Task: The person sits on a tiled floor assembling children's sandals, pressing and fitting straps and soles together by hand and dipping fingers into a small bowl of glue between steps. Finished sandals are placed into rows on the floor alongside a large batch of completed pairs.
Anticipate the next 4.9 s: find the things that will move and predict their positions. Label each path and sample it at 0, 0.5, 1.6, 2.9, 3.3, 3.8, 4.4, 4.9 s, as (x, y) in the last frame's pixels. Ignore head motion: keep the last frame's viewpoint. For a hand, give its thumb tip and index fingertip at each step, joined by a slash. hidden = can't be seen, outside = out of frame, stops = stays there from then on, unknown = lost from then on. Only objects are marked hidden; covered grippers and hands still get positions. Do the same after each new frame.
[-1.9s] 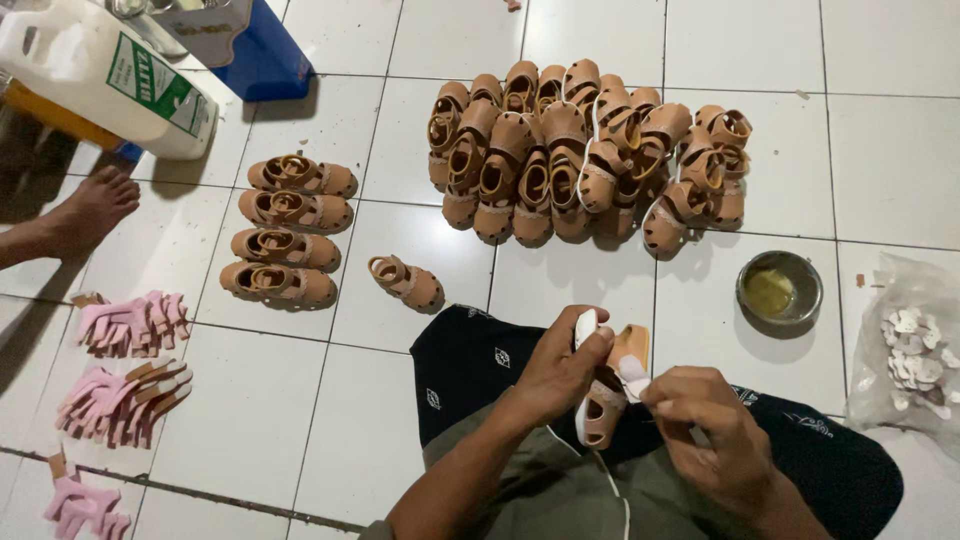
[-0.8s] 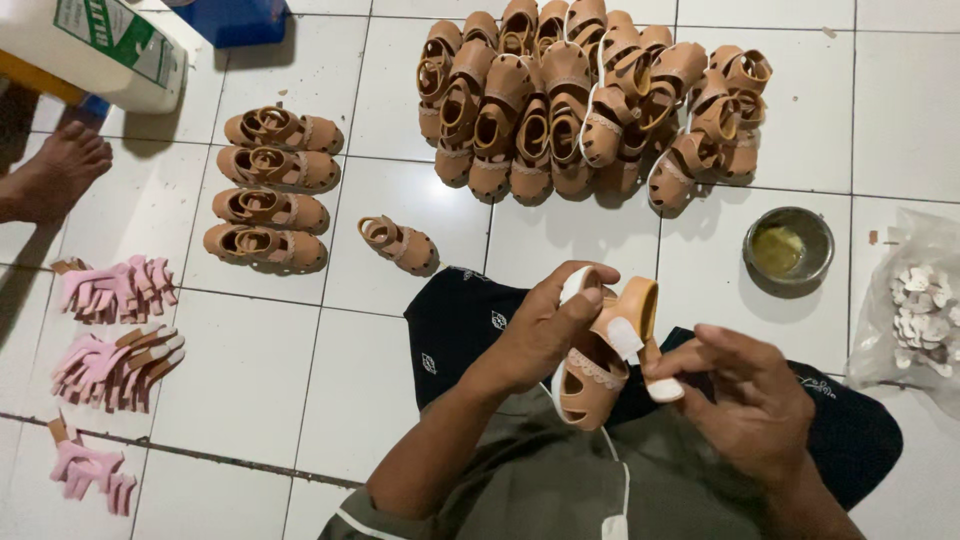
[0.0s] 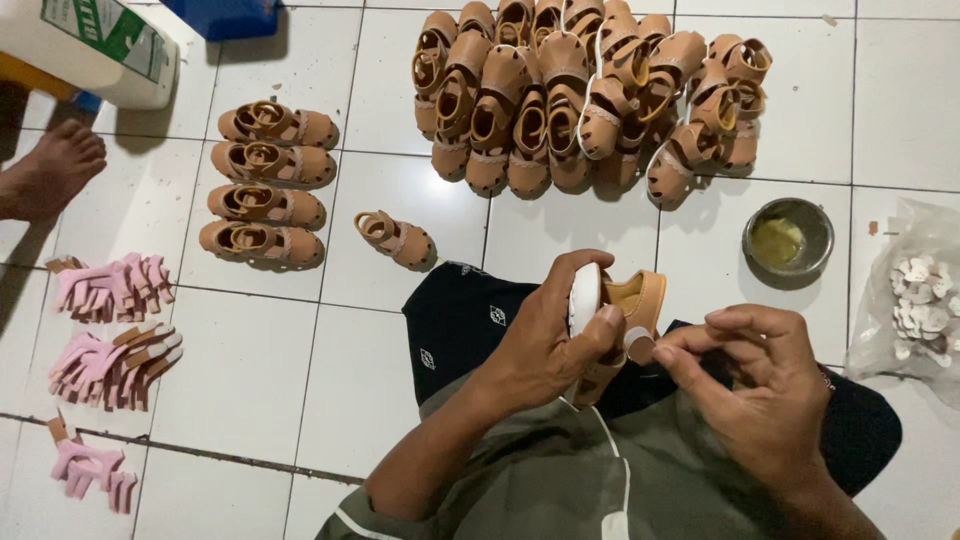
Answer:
tan child's sandal with lace trim: (612, 330) (612, 333) (612, 311) (621, 334) (624, 334) (616, 335) (572, 320) (475, 283)
left hand: (612, 310)/(611, 261) (627, 319)/(608, 262) (565, 276)/(593, 255) (565, 288)/(595, 256) (589, 286)/(600, 257) (593, 283)/(612, 271) (544, 281)/(557, 249) (475, 300)/(478, 279)
right hand: (675, 354)/(717, 317) (675, 346)/(722, 297) (758, 245)/(793, 229) (738, 388)/(642, 310) (671, 420)/(648, 320) (659, 420)/(652, 323) (614, 366)/(641, 272) (495, 326)/(534, 249)

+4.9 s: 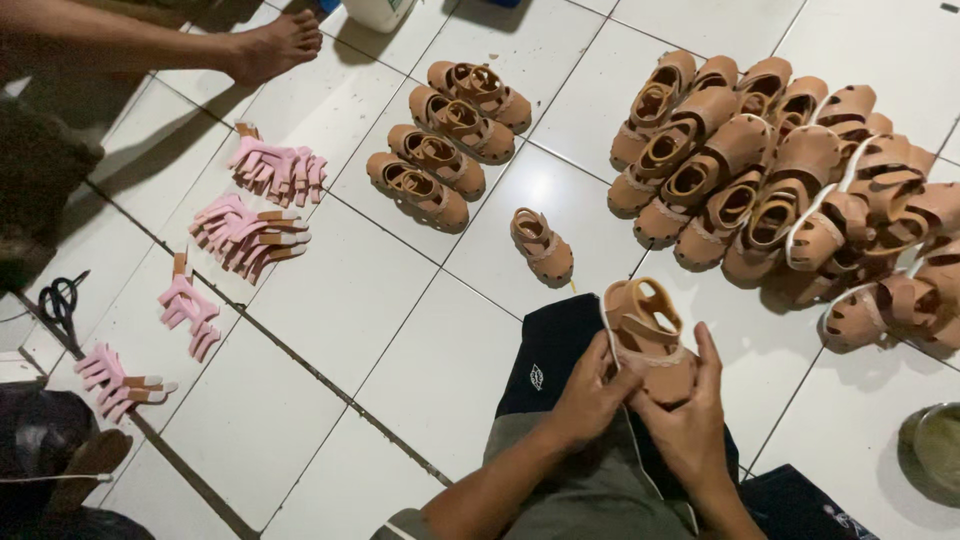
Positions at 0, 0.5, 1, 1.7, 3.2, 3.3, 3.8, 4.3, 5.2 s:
tan child's sandal with lace trim: (650, 342) (721, 341) (726, 358) (675, 381) (413, 234) stops
tan child's sandal with lace trim: (542, 246) (537, 242) (538, 246) (589, 302) (369, 210) (369, 205) (378, 205) stops
tan child's sandal with white sole: (694, 120) (694, 120) (694, 120) (694, 120) (694, 120) (694, 120) (694, 120) (701, 114) (753, 394)
tan child's sandal with cut-out toe: (643, 179) (643, 179) (643, 179) (643, 179) (643, 179) (643, 179) (643, 179) (656, 160) (735, 395)
left hand: (627, 353)/(632, 331) (560, 272)/(515, 249) (505, 249)/(510, 227) (527, 277)/(590, 259) (365, 228)/(362, 212) (362, 212)/(369, 205) (545, 239)/(550, 228) (685, 162)/(693, 121) (686, 423)/(732, 367)
right hand: (632, 387)/(707, 332) (696, 373)/(786, 333) (709, 399)/(797, 342) (658, 434)/(771, 363) (711, 357)/(767, 311) (712, 366)/(772, 323) (762, 422)/(823, 388) (812, 456)/(880, 449) (776, 395)/(816, 356)

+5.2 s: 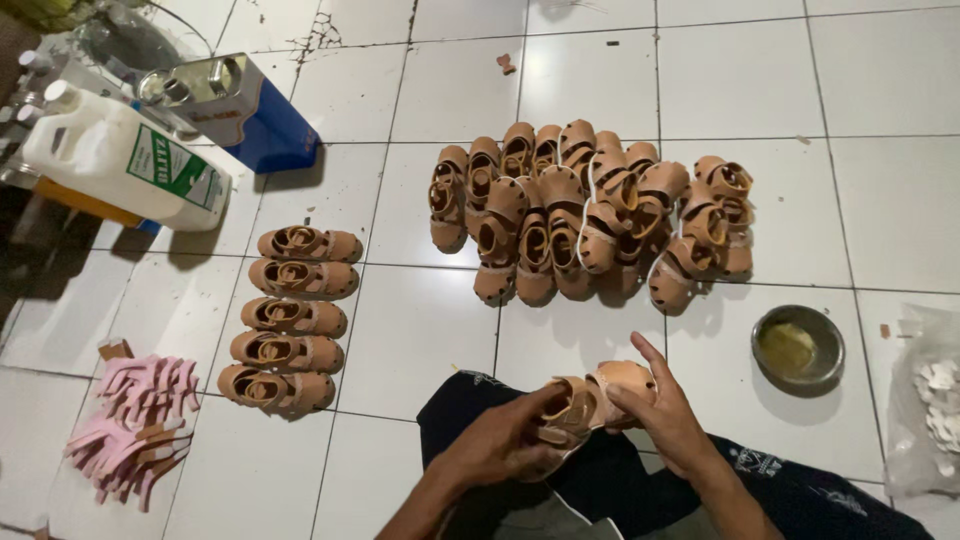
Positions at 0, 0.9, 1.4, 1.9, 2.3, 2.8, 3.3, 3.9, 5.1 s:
tan child's sandal with white sole: (618, 391) (641, 412) (646, 433) (613, 414) (581, 414) (589, 430) (610, 413) (626, 416) (645, 443)
tan child's sandal with cut-out toe: (564, 417) (640, 364) stops
left hand: (551, 458)/(564, 390) (619, 464)/(581, 404) (644, 480)/(643, 448) (599, 428)/(603, 422) (595, 423)/(591, 415) (582, 414)/(577, 427) (597, 398)/(594, 417) (618, 418)/(616, 429) (638, 431)/(641, 430)
right hand: (616, 391)/(638, 338) (633, 458)/(753, 424) (643, 480)/(761, 485) (629, 465)/(694, 423) (603, 441)/(631, 397) (594, 446)/(613, 401) (611, 455)/(635, 448) (662, 471)/(709, 441) (664, 476)/(719, 406)

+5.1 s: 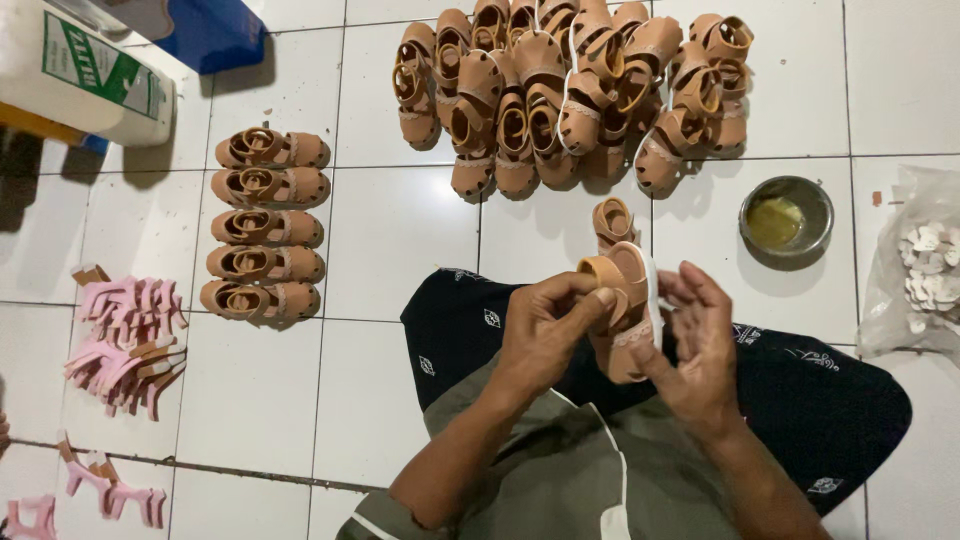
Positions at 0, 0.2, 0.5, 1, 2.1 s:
tan child's sandal with white sole: (622, 310) (637, 299) (595, 318) (573, 323) (576, 303)
left hand: (613, 292)/(617, 294) (567, 277)/(569, 251) (544, 259)/(582, 242) (552, 271)/(575, 269) (523, 249)/(566, 243)
right hand: (639, 335)/(697, 264) (666, 317)/(696, 262) (643, 318)/(662, 261) (708, 250)/(734, 207) (717, 335)/(635, 280)

